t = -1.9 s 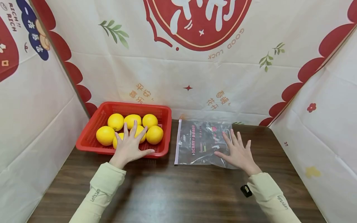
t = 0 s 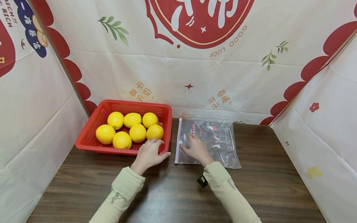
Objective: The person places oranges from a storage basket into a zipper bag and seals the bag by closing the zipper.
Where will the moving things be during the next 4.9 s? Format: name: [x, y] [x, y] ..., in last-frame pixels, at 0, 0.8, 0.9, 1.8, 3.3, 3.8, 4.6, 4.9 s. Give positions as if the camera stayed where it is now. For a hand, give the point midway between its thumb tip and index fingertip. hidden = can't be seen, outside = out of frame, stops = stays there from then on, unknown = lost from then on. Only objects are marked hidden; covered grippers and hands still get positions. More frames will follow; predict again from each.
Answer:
clear zipper bag with pink seal: [208, 142] [208, 142] [208, 142] [207, 142] [207, 140] [209, 137] [207, 128] [207, 129]
right hand: [190, 140] [183, 147] [182, 149] [182, 154] [189, 150] [192, 145] [202, 138] [205, 138]

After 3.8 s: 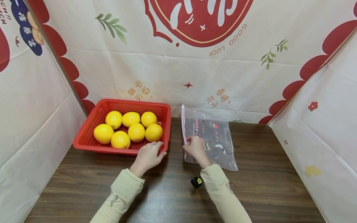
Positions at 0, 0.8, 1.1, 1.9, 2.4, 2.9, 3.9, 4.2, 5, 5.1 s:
clear zipper bag with pink seal: [208, 137] [207, 128] [206, 129] [204, 129] [201, 132] [201, 133] [201, 136] [203, 139] [206, 137] [206, 137]
left hand: [170, 150] [170, 150] [170, 150] [199, 122] [192, 123] [189, 124] [187, 131] [189, 131] [176, 125] [167, 125]
right hand: [191, 144] [201, 137] [204, 138] [200, 141] [210, 137] [220, 133] [228, 136] [231, 138] [214, 126] [212, 126]

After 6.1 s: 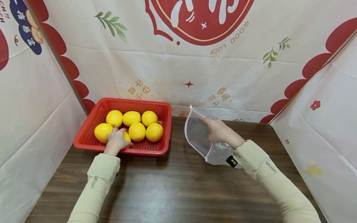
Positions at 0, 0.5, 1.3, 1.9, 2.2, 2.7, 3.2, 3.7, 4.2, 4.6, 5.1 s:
orange: [123, 138] [123, 140] [134, 131] [179, 130] [191, 131] [191, 138] [191, 140] [229, 148] [221, 146] stops
left hand: [134, 136] [132, 137] [143, 129] [187, 129] [198, 129] [200, 137] [198, 138] [196, 138] [186, 132] [165, 124] [164, 130]
right hand: [210, 128] [210, 129] [211, 129] [210, 128] [211, 129] [214, 126] [212, 125] [218, 121] stops

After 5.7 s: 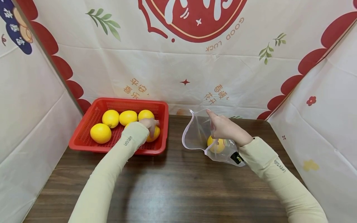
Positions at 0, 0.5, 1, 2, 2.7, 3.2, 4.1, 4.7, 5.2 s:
orange: [152, 133] [152, 130] [162, 121] [196, 124] [188, 131] [205, 144] stops
left hand: [163, 131] [164, 128] [172, 118] [205, 123] [196, 128] [196, 127] [168, 118] [145, 125] [146, 131]

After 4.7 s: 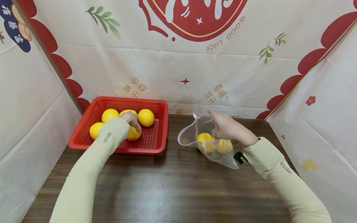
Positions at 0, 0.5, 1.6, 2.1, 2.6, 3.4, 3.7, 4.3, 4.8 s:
orange: [133, 132] [133, 132] [135, 130] [143, 122] [163, 121] [195, 132] [191, 140] [196, 143] [196, 143]
left hand: [145, 124] [146, 131] [145, 128] [153, 121] [173, 121] [203, 130] [200, 138] [197, 135] [188, 131]

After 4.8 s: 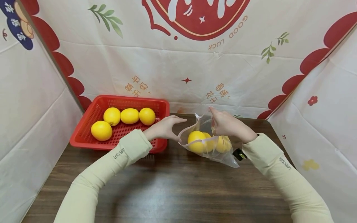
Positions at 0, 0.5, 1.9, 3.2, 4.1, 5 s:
orange: [102, 131] [102, 131] [103, 132] [108, 130] [154, 121] [200, 129]
left hand: [190, 131] [174, 125] [116, 124] [116, 125] [164, 119] [208, 128]

